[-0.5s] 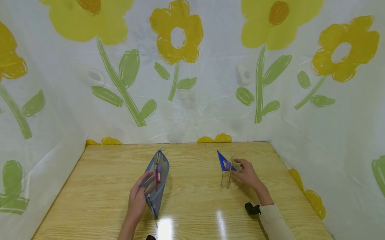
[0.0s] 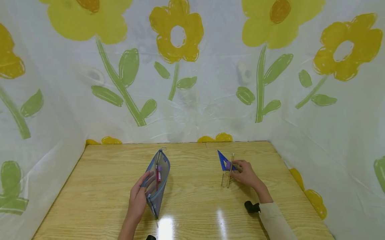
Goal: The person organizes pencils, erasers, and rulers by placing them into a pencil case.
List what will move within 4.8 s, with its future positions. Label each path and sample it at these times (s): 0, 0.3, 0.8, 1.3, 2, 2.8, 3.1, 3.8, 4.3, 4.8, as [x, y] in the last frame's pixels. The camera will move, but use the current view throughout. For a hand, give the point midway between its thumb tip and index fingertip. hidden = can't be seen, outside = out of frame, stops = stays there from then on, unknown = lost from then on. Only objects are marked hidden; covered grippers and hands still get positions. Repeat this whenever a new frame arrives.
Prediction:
purple eraser: [228, 165] [228, 165] [227, 165] [226, 165] [227, 166] [225, 163] [222, 163] [210, 164] [194, 164] [179, 163]
right hand: [230, 169] [230, 170] [226, 169] [226, 168] [226, 169] [225, 165] [222, 166] [210, 166] [193, 166] [178, 165]

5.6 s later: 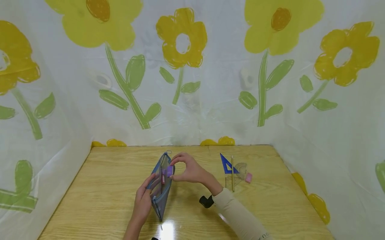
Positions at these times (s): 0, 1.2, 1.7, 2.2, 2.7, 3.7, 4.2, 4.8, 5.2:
right hand: [169, 174] [171, 173] [184, 168] [203, 169] [222, 170] [233, 165] stops

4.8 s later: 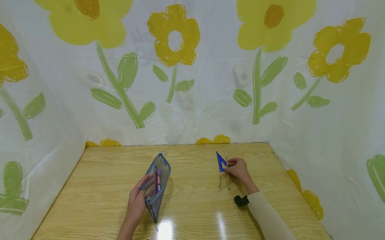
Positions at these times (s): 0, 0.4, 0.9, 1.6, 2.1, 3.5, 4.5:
yellow pencil: [228, 172] [229, 172] [227, 171] [224, 172] [223, 172] [216, 175] [212, 176]
right hand: [226, 166] [227, 165] [225, 164] [223, 164] [222, 166] [214, 169] [210, 169]

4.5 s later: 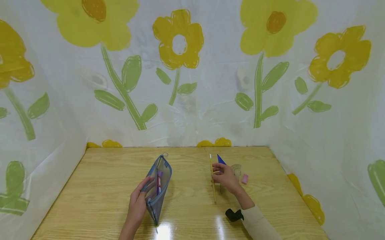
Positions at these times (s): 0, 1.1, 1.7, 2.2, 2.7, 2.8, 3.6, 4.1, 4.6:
yellow pencil: [213, 179] [205, 177] [196, 169] [184, 158] [164, 172] [163, 173] [157, 176] stops
right hand: [211, 172] [203, 167] [196, 160] [185, 150] [163, 166] [161, 168] [155, 171] stops

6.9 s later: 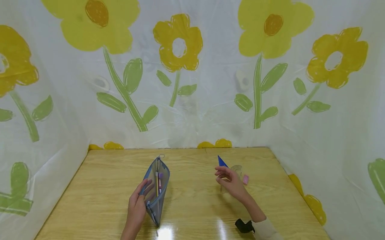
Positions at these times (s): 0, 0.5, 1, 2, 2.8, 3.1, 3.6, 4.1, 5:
pink eraser: [245, 179] [245, 179] [245, 179] [245, 179] [243, 179] [244, 180] [243, 180] [235, 178] [195, 183]
right hand: [215, 175] [227, 175] [239, 180] [247, 183] [245, 183] [245, 183] [243, 182] [234, 181] [195, 186]

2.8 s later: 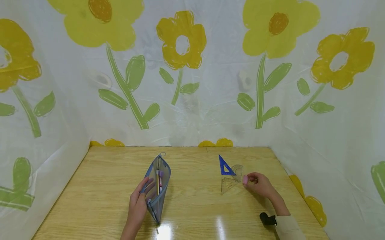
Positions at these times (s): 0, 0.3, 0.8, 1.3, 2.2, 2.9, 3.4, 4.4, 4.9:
pink eraser: [245, 179] [246, 180] [245, 180] [237, 178] [198, 183] [173, 177] [168, 174] hidden hidden
right hand: [246, 183] [245, 183] [244, 182] [235, 181] [196, 185] [172, 180] [167, 178] [168, 180] [192, 177]

